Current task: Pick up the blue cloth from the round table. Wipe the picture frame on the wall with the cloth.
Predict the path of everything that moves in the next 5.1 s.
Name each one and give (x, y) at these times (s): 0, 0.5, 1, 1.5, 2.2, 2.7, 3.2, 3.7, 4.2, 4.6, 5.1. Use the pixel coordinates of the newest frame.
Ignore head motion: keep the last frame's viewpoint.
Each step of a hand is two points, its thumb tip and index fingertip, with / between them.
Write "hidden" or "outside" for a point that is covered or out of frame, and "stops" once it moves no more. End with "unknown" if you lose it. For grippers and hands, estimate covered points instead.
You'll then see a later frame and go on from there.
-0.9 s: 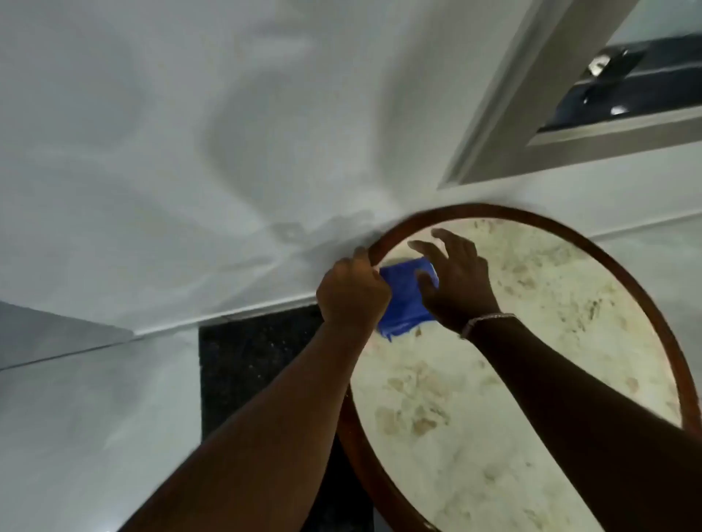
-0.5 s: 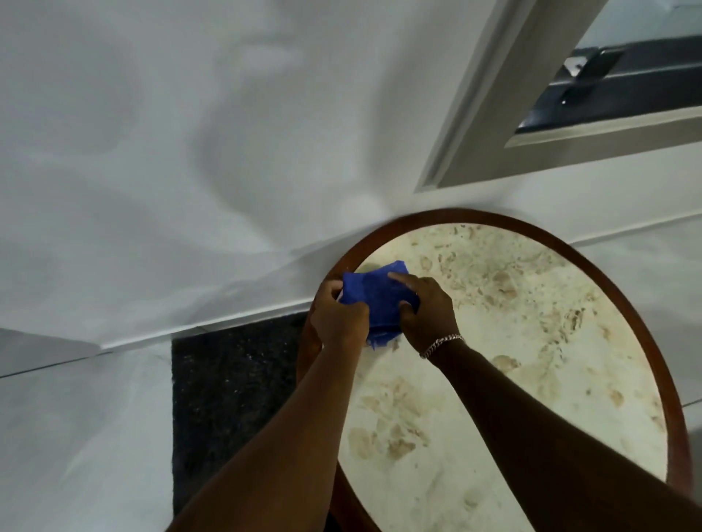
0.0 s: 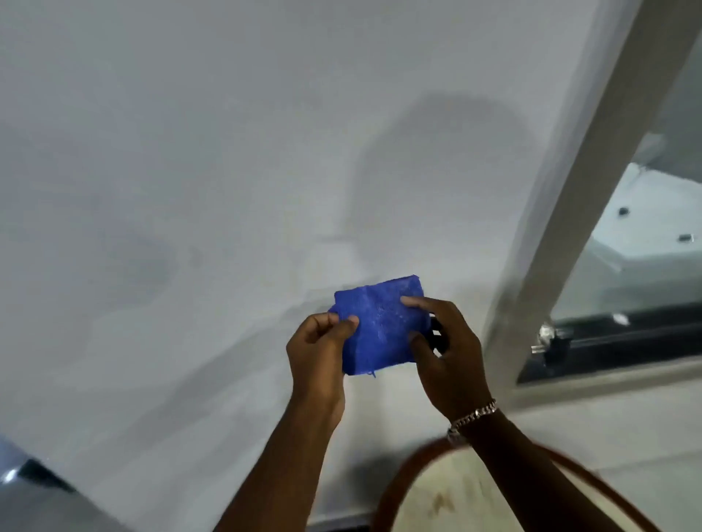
blue folded cloth: (381, 325) outside outside outside outside outside outside outside outside outside outside
left hand: (351, 314)/(346, 318) outside outside outside unknown
right hand: (416, 328)/(404, 294) outside outside outside outside outside outside outside outside outside outside

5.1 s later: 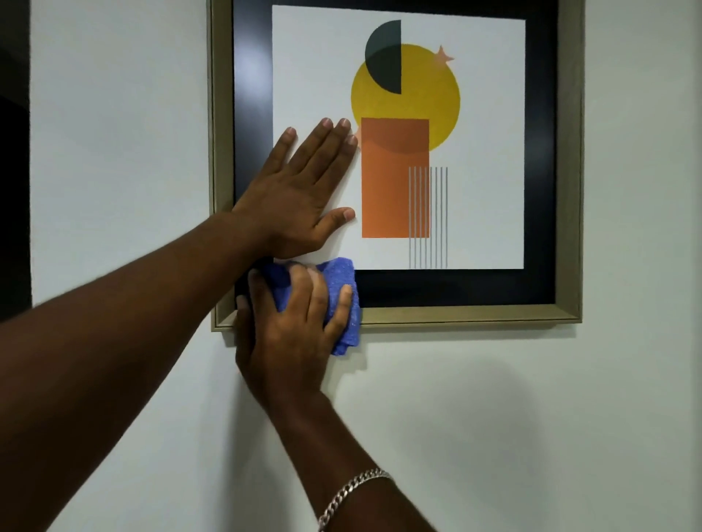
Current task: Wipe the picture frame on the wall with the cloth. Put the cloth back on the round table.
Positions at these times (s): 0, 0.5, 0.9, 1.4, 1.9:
blue folded cloth: (309, 305) (480, 308) (502, 317) (593, 450) outside
left hand: (349, 208)/(348, 136) (381, 274)/(371, 217) (506, 330)/(474, 327) (556, 455)/(538, 429) outside
right hand: (249, 296)/(262, 272) (454, 309)/(446, 273) (516, 310)/(507, 278) (615, 451)/(644, 413) outside

